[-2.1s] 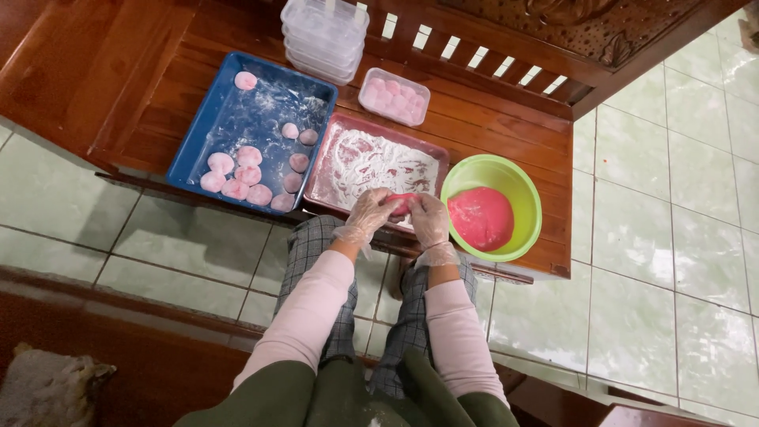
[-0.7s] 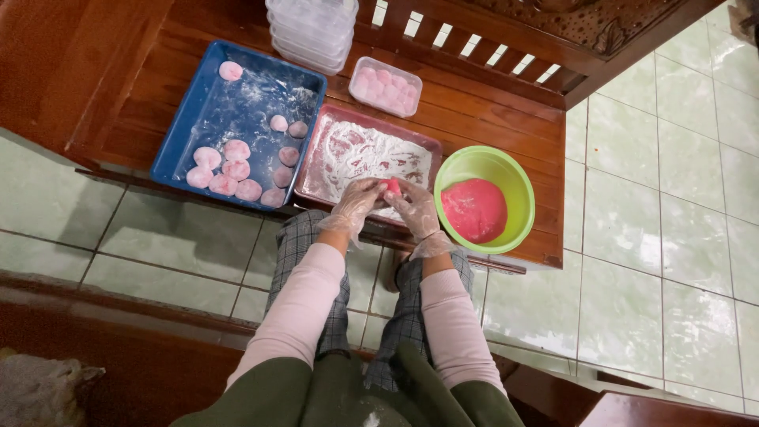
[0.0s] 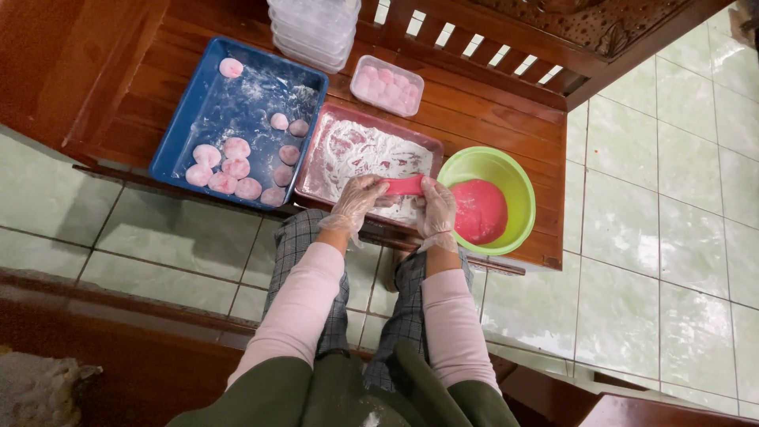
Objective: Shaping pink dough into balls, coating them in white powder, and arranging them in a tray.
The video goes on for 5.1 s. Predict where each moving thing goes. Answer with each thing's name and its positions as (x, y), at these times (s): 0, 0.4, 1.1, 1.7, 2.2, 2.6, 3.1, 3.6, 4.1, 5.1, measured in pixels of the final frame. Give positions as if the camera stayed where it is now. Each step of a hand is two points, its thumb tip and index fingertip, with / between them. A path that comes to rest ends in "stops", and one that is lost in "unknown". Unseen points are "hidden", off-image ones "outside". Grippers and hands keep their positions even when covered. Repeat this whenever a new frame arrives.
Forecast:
left hand: (390, 182)/(392, 182) (398, 186)/(393, 187) (393, 181)/(393, 185) (391, 188)/(392, 196) (387, 183)/(390, 187) (398, 178)/(393, 185) (391, 178)/(394, 184) (391, 182)/(391, 183) (372, 171)/(377, 176) (397, 181)/(396, 184)
right hand: (424, 177)/(423, 181) (422, 177)/(419, 179) (381, 190)/(392, 169) (407, 182)/(408, 183) (421, 180)/(422, 181) (393, 191)/(386, 180) (393, 185)/(399, 177) (382, 192)/(386, 173) (418, 175)/(417, 176) (380, 185)/(389, 172)

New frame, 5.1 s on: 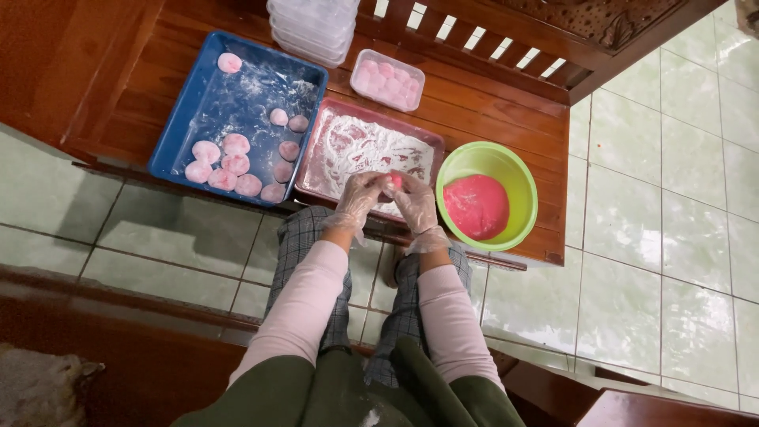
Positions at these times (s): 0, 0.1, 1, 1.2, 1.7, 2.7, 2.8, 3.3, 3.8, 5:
small piece of pink dough: (395, 180) (395, 182) (398, 196) (399, 196) (389, 194) (402, 201) (404, 199) (410, 195) (398, 192) (404, 197)
left hand: (397, 177)/(396, 180) (399, 178)/(398, 181) (387, 189)/(390, 194) (383, 190)/(392, 197) (398, 193)/(396, 191) (392, 199)/(397, 196) (389, 197)/(392, 193) (394, 195)/(393, 193) (406, 196)/(402, 196) (392, 196)/(396, 195)
right hand: (379, 181)/(388, 168) (386, 179)/(388, 179) (417, 187)/(416, 198) (400, 189)/(404, 188) (385, 206)/(404, 180) (421, 187)/(419, 194) (424, 186)/(425, 197) (434, 187)/(431, 201) (395, 199)/(410, 182) (420, 185)/(413, 196)

